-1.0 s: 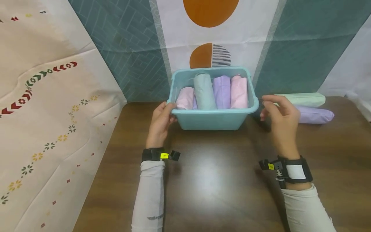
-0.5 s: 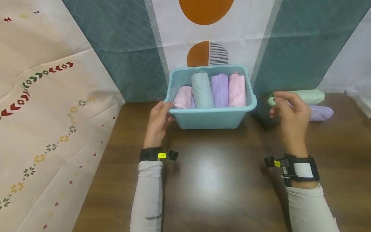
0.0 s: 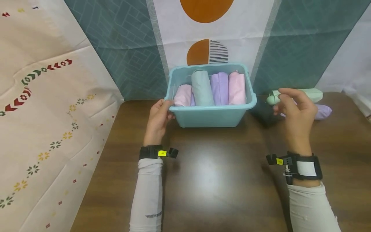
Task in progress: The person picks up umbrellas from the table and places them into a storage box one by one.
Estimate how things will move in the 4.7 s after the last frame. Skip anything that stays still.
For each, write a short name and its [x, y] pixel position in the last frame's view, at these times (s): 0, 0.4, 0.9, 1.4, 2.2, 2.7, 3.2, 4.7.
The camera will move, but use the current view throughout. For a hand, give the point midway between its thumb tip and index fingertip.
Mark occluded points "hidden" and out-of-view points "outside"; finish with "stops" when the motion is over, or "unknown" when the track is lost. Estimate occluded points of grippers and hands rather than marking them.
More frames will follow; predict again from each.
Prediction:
right hand: [281, 93] [285, 94] [276, 91] [254, 92] [256, 106] [268, 109] [264, 109] [265, 106]

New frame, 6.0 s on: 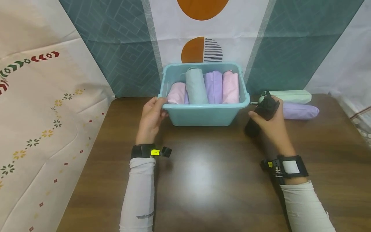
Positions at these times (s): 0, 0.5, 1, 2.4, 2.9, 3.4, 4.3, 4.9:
black folded umbrella: [262, 113] [261, 114] [262, 113] [276, 113] [271, 108] [262, 97] [229, 83] [217, 81]
right hand: [258, 105] [255, 107] [252, 111] [268, 104] [262, 99] [253, 88] [222, 71] [213, 70]

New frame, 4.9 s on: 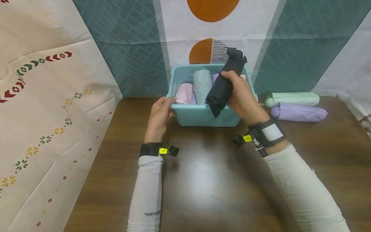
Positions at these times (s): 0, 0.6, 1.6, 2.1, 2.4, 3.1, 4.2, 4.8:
black folded umbrella: [225, 82] [217, 80] [188, 82] [186, 84] [185, 88] [188, 89] stops
right hand: [222, 71] [217, 69] [194, 76] [189, 78] [185, 84] [189, 96] [193, 96] [201, 104]

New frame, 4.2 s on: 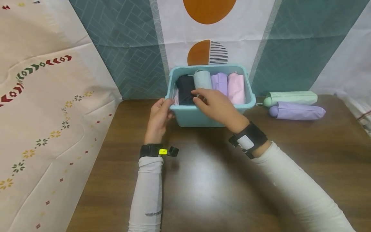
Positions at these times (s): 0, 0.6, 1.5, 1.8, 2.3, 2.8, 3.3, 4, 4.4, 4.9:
right hand: [191, 96] [199, 104] [216, 111] [221, 110] [237, 104] [260, 100] [291, 99] [298, 105] [296, 106] [299, 110]

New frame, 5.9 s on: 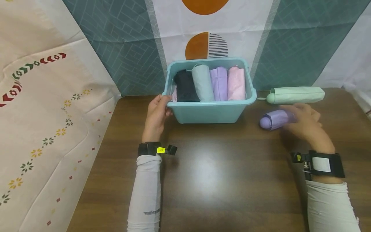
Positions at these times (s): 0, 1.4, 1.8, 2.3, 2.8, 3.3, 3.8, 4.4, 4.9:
lavender folded umbrella: [286, 117] [281, 112] [282, 108] [289, 106] [288, 105] [287, 104] [288, 104] [291, 112] [287, 110]
right hand: [283, 115] [275, 112] [280, 105] [291, 100] [292, 98] [291, 97] [294, 96] [297, 97] [278, 106]

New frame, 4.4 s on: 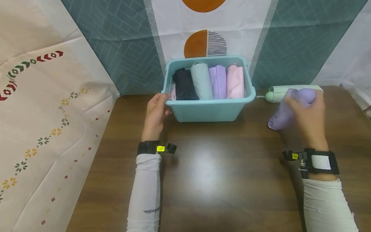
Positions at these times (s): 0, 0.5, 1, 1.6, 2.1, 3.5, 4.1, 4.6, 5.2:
lavender folded umbrella: [289, 110] [286, 108] [288, 105] [297, 103] [290, 101] [258, 68] [252, 68] [245, 69] [231, 79]
right hand: [295, 95] [277, 104] [280, 102] [288, 99] [281, 97] [250, 59] [249, 59] [246, 63] [241, 67]

